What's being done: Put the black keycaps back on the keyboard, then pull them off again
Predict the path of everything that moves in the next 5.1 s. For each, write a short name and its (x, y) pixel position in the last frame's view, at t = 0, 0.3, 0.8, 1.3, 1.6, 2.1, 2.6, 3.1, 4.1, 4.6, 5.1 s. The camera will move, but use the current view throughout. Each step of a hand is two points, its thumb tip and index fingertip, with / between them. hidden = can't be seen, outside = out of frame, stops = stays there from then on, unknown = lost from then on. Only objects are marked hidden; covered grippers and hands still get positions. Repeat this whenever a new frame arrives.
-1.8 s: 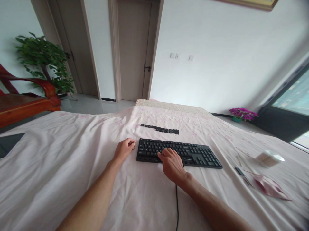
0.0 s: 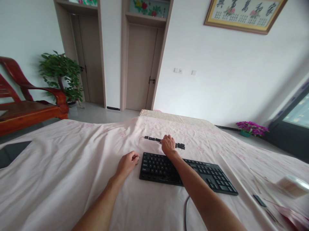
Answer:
small black keycap: hidden hidden (161, 142) (166, 152) (166, 152) (169, 171) (169, 175) hidden hidden hidden hidden
right hand: (164, 142)/(161, 143) (163, 142)/(161, 142) (163, 142)/(161, 143) (167, 152)/(166, 151) (167, 152)/(166, 151) (171, 169)/(168, 167) (169, 175)/(168, 175) (171, 175)/(170, 178) (176, 149)/(170, 146) (167, 143)/(164, 144) (167, 143)/(165, 144)

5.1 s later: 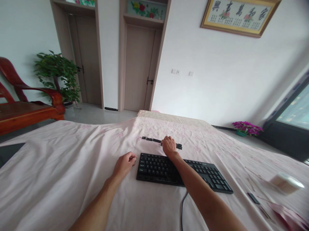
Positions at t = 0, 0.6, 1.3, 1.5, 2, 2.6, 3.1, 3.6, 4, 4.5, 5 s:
small black keycap: (162, 144) (165, 152) (169, 152) (172, 164) (170, 175) hidden hidden hidden hidden hidden hidden
right hand: (164, 143)/(162, 144) (167, 150)/(165, 150) (171, 152)/(168, 151) (173, 162)/(170, 160) (171, 176)/(167, 173) (171, 177)/(168, 176) (179, 183)/(167, 174) (171, 147)/(166, 145) (166, 146)/(165, 146) (168, 150)/(167, 149) (167, 151)/(166, 150)

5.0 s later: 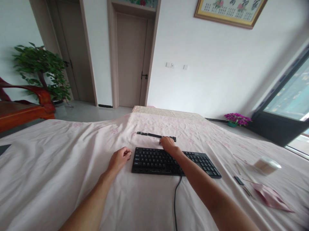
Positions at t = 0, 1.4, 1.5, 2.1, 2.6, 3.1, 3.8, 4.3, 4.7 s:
small black keycap: (160, 143) (168, 166) hidden hidden hidden hidden hidden hidden hidden
small black keycap: (162, 139) (162, 139) (162, 139) (162, 139) (162, 139) (162, 139) (160, 139) (160, 145) (168, 148)
right hand: (162, 144)/(161, 143) (169, 167)/(168, 167) (169, 167)/(168, 167) (173, 172)/(166, 169) (173, 150)/(168, 148) (166, 138)/(163, 139) (162, 139)/(161, 140) (161, 146)/(160, 145) (169, 148)/(167, 147)

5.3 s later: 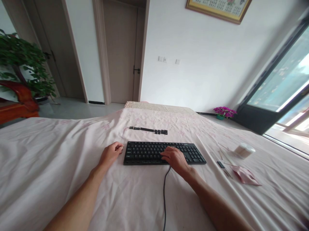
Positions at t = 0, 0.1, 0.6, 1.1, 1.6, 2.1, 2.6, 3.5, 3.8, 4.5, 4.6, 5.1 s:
small black keycap: (156, 133) (156, 133) (156, 133) (156, 133) (156, 133) (156, 133) (156, 132) (157, 133) (158, 133) (169, 153) (168, 155) (166, 158)
right hand: (163, 156)/(160, 156) (162, 157)/(161, 157) (163, 157)/(163, 160) (169, 161)/(160, 157) (164, 135)/(160, 133) (157, 131)/(156, 133) (157, 132)/(156, 133) (159, 133)/(158, 133) (158, 134)/(157, 134) (170, 154)/(167, 153) (170, 155)/(166, 154) (168, 155)/(165, 155)

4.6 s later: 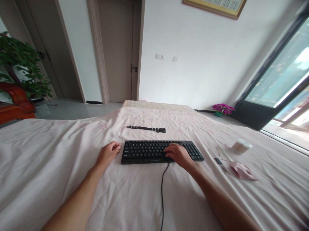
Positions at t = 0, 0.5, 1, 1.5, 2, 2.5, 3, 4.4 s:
small black keycap: (157, 132) (157, 132) (157, 132) (157, 132) (157, 132) (157, 131) (155, 136) (168, 155)
right hand: (167, 153)/(164, 152) (166, 154)/(162, 153) (164, 155)/(164, 158) (169, 158)/(163, 159) (163, 131)/(161, 131) (159, 130)/(159, 131) (157, 135)/(156, 135) (169, 154)/(166, 153)

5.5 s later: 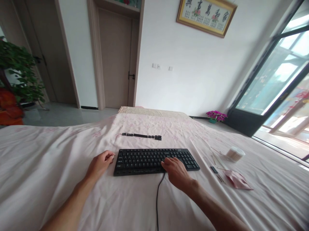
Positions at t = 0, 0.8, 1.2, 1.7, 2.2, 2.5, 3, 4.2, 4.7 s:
wide black keycap: (158, 139) (158, 139) (157, 144) (155, 144) (162, 146) (173, 161) (171, 165) (172, 166) hidden
right hand: (170, 167)/(163, 168) (160, 138)/(159, 138) (160, 143)/(158, 143) (157, 145)/(155, 145) (164, 149)/(162, 148) (174, 161)/(170, 159) (171, 165)/(168, 164) (179, 165)/(170, 161) (178, 171)/(167, 163)

